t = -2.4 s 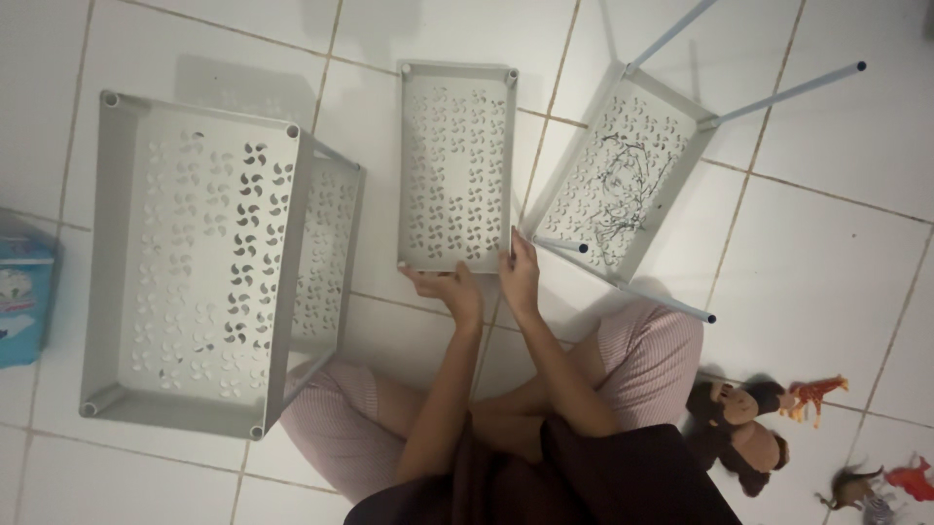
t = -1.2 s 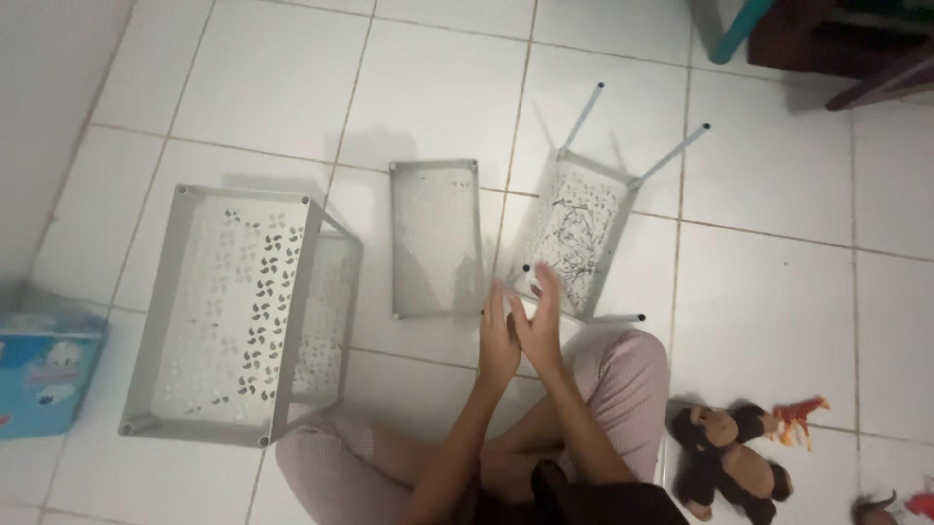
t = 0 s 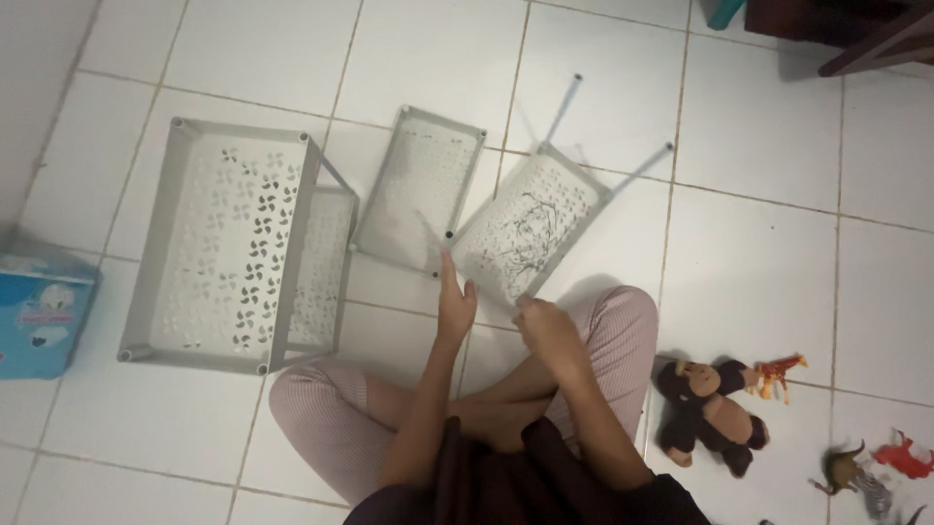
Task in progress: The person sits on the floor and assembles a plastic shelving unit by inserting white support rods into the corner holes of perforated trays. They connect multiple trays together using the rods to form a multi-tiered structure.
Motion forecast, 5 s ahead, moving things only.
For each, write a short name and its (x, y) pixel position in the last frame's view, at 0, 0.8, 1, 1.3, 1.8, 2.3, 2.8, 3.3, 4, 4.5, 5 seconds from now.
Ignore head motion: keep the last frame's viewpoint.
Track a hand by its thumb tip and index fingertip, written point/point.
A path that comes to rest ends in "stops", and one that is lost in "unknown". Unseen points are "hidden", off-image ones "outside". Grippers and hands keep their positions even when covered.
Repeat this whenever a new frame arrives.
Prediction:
grey tray with black scribbles: (527, 227) (538, 252) (539, 249) (535, 257) (540, 264) (539, 254) (532, 245) (537, 253) (531, 246) stops
pale blue support rod: (525, 308) (480, 316) (481, 312) (478, 319) (478, 317) (480, 310) (477, 305) (483, 309) (486, 300) (484, 302) (485, 310)
pale blue support rod: (639, 169) (664, 268) stops
pale blue support rod: (562, 109) (625, 173) (630, 174) (618, 173) stops
pale blue support rod: (448, 242) (450, 214) (451, 213) (442, 206) stops
left hand: (469, 281)/(443, 250) (472, 317)/(467, 299) (473, 321)/(466, 300) (471, 307)/(452, 283) (478, 307)/(457, 278) (480, 304)/(454, 275) (474, 300)/(450, 273) (485, 304)/(453, 275) (483, 292)/(456, 269) (476, 290)/(450, 269) (479, 290)/(475, 273)
right hand: (515, 318)/(520, 309) (466, 318)/(475, 303) (464, 312)/(471, 305) (457, 301)/(456, 305) (448, 312)/(464, 329) (457, 293)/(467, 313) (449, 301)/(465, 312) (450, 304)/(463, 314) (457, 287)/(464, 304) (458, 291)/(468, 296) (465, 286)/(464, 300)

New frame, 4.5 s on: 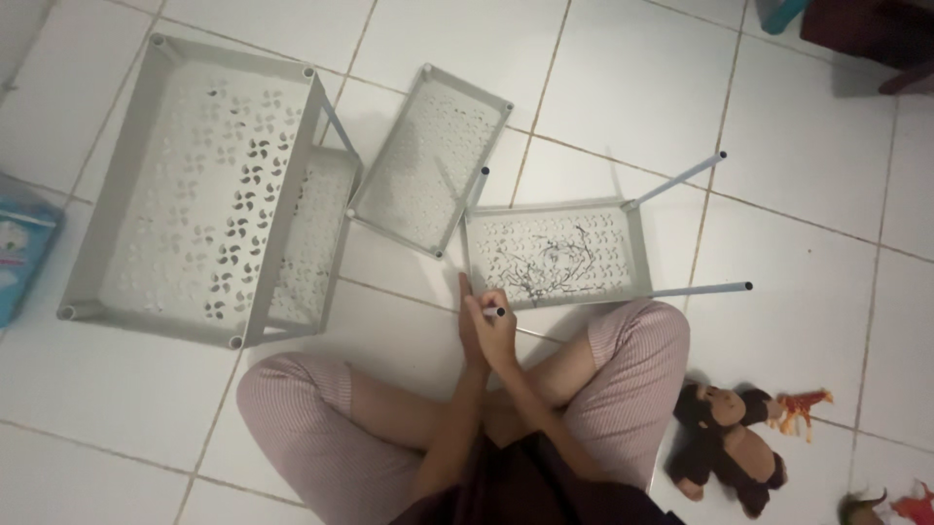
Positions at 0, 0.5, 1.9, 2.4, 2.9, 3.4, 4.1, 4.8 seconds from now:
plain grey perforated tray: (432, 160) (432, 160) (432, 160) (432, 160) (432, 160) (432, 160) (433, 141) (433, 77)
grey tray with black scribbles: (555, 255) (558, 258) (561, 256) (556, 259) (642, 213) stops
pale blue support rod: (493, 311) (494, 320) (496, 308) (471, 246) (419, 278) (453, 261) (525, 213) (503, 136)
left hand: (487, 298)/(461, 273) (490, 298)/(488, 280) (496, 295)/(501, 285) (457, 293)/(448, 271) (431, 294)/(414, 277) (460, 275)/(447, 254) (445, 249)/(449, 223) (467, 180)/(464, 158)
right hand: (468, 297)/(478, 303) (475, 292)/(472, 307) (464, 291)/(462, 302) (465, 273)/(464, 285) (436, 317)/(437, 297) (475, 295)/(480, 281) (521, 254)/(527, 242) (489, 174)/(501, 168)

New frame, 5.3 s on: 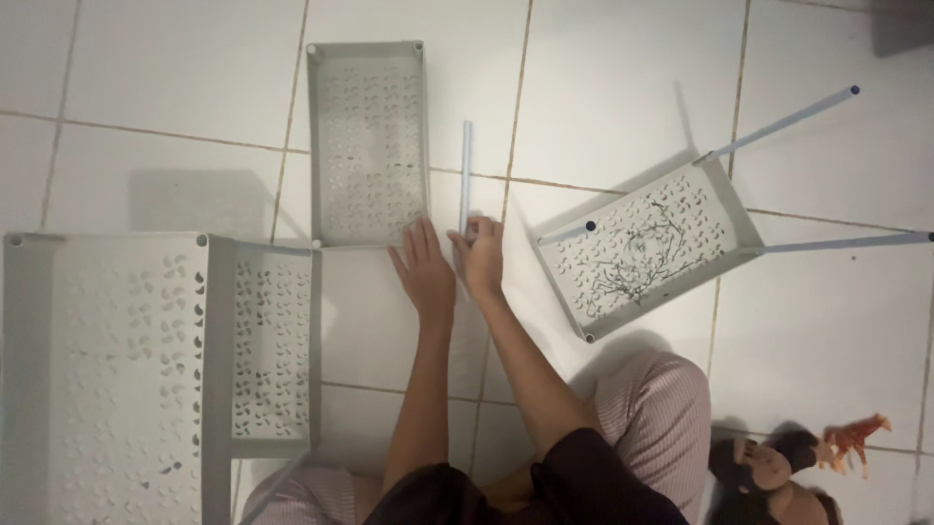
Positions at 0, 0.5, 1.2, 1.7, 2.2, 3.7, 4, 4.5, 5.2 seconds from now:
grey tray with black scribbles: (647, 248) (635, 242) (496, 341) (490, 332) (442, 332) (402, 342) (396, 335) (396, 347) (398, 350)
pale blue support rod: (466, 184) (486, 200) stops
pale blue support rod: (848, 242) (830, 231) (651, 358) (643, 339) (579, 358) (510, 405) (506, 405) (507, 399) (512, 399)
pale blue support rod: (782, 124) (764, 121) (591, 263) (588, 254) (542, 273) (518, 329) stops
pale blue support rod: (565, 233) (546, 223) (366, 336) (355, 326) (293, 318) (253, 313) stops
left hand: (436, 249)/(423, 220) (459, 321)/(459, 286) (409, 391)/(392, 364) (489, 407)/(495, 398) (439, 405)/(442, 399) (505, 400)/(499, 395) (494, 389)/(489, 393) (506, 402)/(501, 394) (501, 398)/(496, 385)
right hand: (451, 234)/(471, 222) (527, 305)/(548, 281) (429, 396)/(417, 378) (548, 362)/(586, 353) (496, 366)/(502, 359) (477, 411)/(485, 422) (470, 404)/(483, 411) (471, 410)/(488, 424) (479, 391)/(486, 410)

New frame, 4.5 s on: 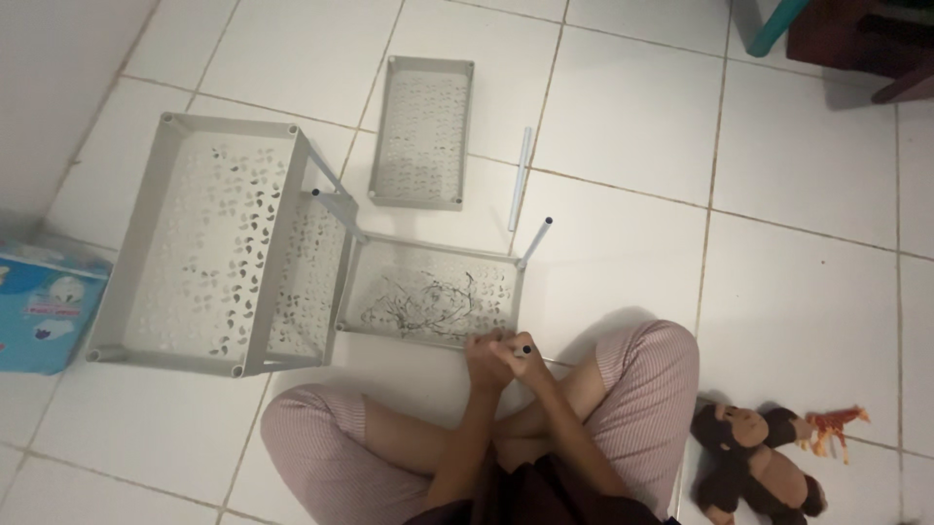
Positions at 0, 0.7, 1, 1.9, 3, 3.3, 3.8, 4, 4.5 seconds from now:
pale blue support rod: (520, 179) (520, 179) (520, 179) (520, 179) (520, 179) (520, 179) (530, 164) (531, 163) (517, 164)
pale blue support rod: (521, 350) (525, 351) (523, 356) (530, 354) (498, 192) (513, 183) (513, 172) stops
left hand: (520, 345)/(517, 338) (516, 339)/(513, 327) (517, 352)/(516, 342) (515, 336)/(513, 334) (486, 243)/(487, 232) (495, 218)/(498, 211) (501, 213)/(500, 205) stops
right hand: (490, 343)/(503, 361) (499, 328)/(503, 348) (492, 347)/(500, 364) (504, 328)/(501, 339) (493, 226)/(502, 216) (508, 217)/(513, 203) (521, 216)/(527, 199) (518, 220)/(528, 203) (524, 202)/(517, 203)

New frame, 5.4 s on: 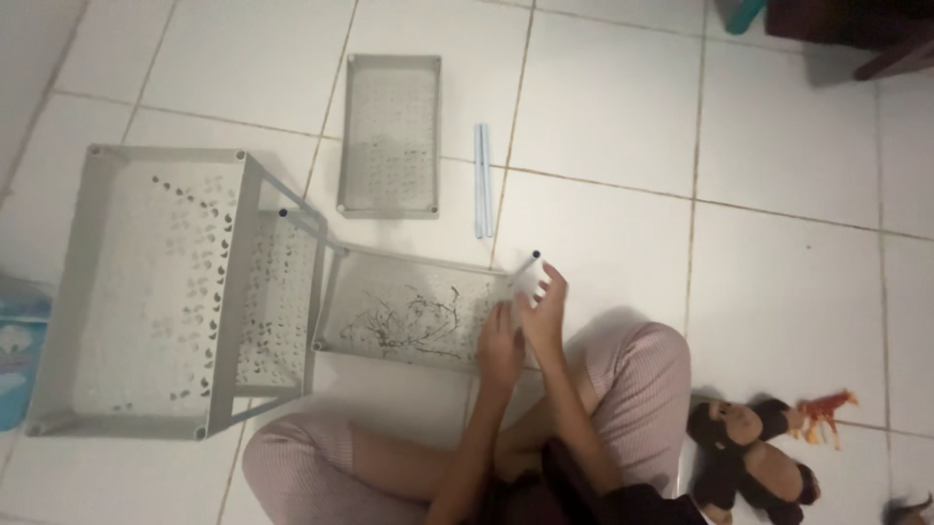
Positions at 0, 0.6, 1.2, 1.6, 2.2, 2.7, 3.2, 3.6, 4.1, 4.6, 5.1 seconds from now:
grey tray with black scribbles: (416, 308) (418, 341) (416, 348) (410, 345) (413, 336) (413, 336) (413, 336) (413, 336) (431, 358) (441, 354) (450, 362)
pale blue support rod: (524, 268) (534, 334) (543, 343) (521, 256) (502, 181) (505, 165) (501, 168) (497, 171) (497, 184) stops
pale blue support rod: (309, 230) (309, 230) (309, 230) (309, 230) (309, 230) (309, 230) (309, 230) (309, 230) (348, 247) (394, 235) (399, 236)
left hand: (517, 327)/(505, 303) (525, 350)/(496, 312) (530, 334)/(515, 315) (517, 330)/(492, 307) (500, 234)/(492, 213) (498, 224)/(487, 200) (504, 229)/(495, 202) (463, 248)/(456, 223) (395, 266)/(377, 266) (418, 254)/(402, 244) (426, 253)/(411, 246)
right hand: (523, 294)/(545, 270) (504, 316)/(515, 327) (512, 317)/(514, 331) (499, 255)/(508, 279) (506, 215)/(505, 204) (503, 199)/(510, 188) (501, 198)/(507, 185) (494, 205)/(501, 189) (344, 274)/(359, 252) (382, 240)/(398, 258) (391, 232)/(401, 253)

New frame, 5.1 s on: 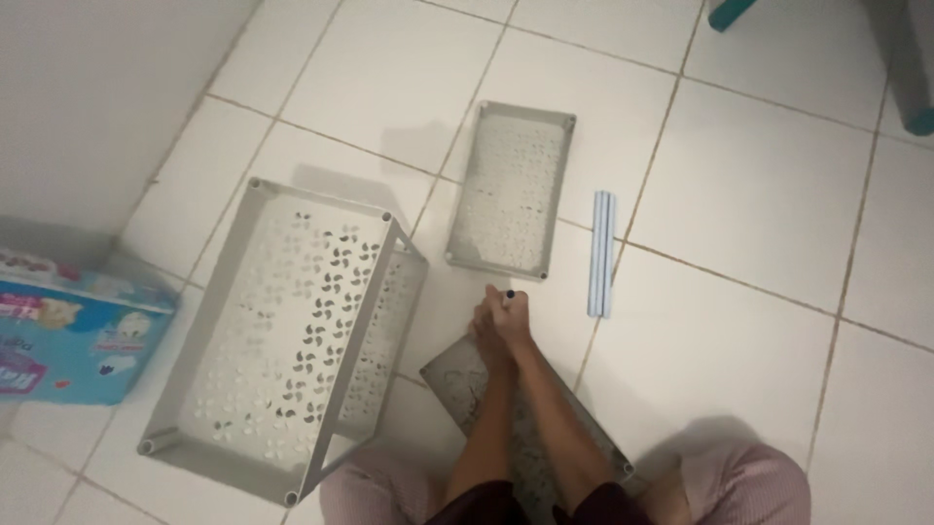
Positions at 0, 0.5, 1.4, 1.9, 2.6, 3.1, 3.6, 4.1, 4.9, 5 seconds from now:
grey tray with black scribbles: (522, 429) (533, 422) (524, 423) (519, 417) (530, 423) (526, 416) stops
pale blue support rod: (506, 302) (520, 312) (528, 311) (528, 303) (526, 301) (589, 220) (637, 247) (612, 249) (610, 261) (610, 261)
left hand: (513, 305)/(498, 294) (536, 317)/(503, 295) (536, 319)/(515, 303) (523, 308)/(501, 292) (517, 306)/(496, 289) (531, 318)/(513, 313) (590, 282)/(584, 266) (594, 280)/(585, 262) (567, 327)/(549, 301) (544, 358)/(525, 333)
right hand: (486, 283)/(491, 305) (494, 300)/(510, 317) (501, 312)/(523, 319) (497, 289)/(509, 309) (496, 290)/(516, 309) (536, 240)/(561, 243) (620, 282)/(629, 270) (615, 284)/(621, 267) (621, 311)/(629, 297) (618, 334)/(623, 321)

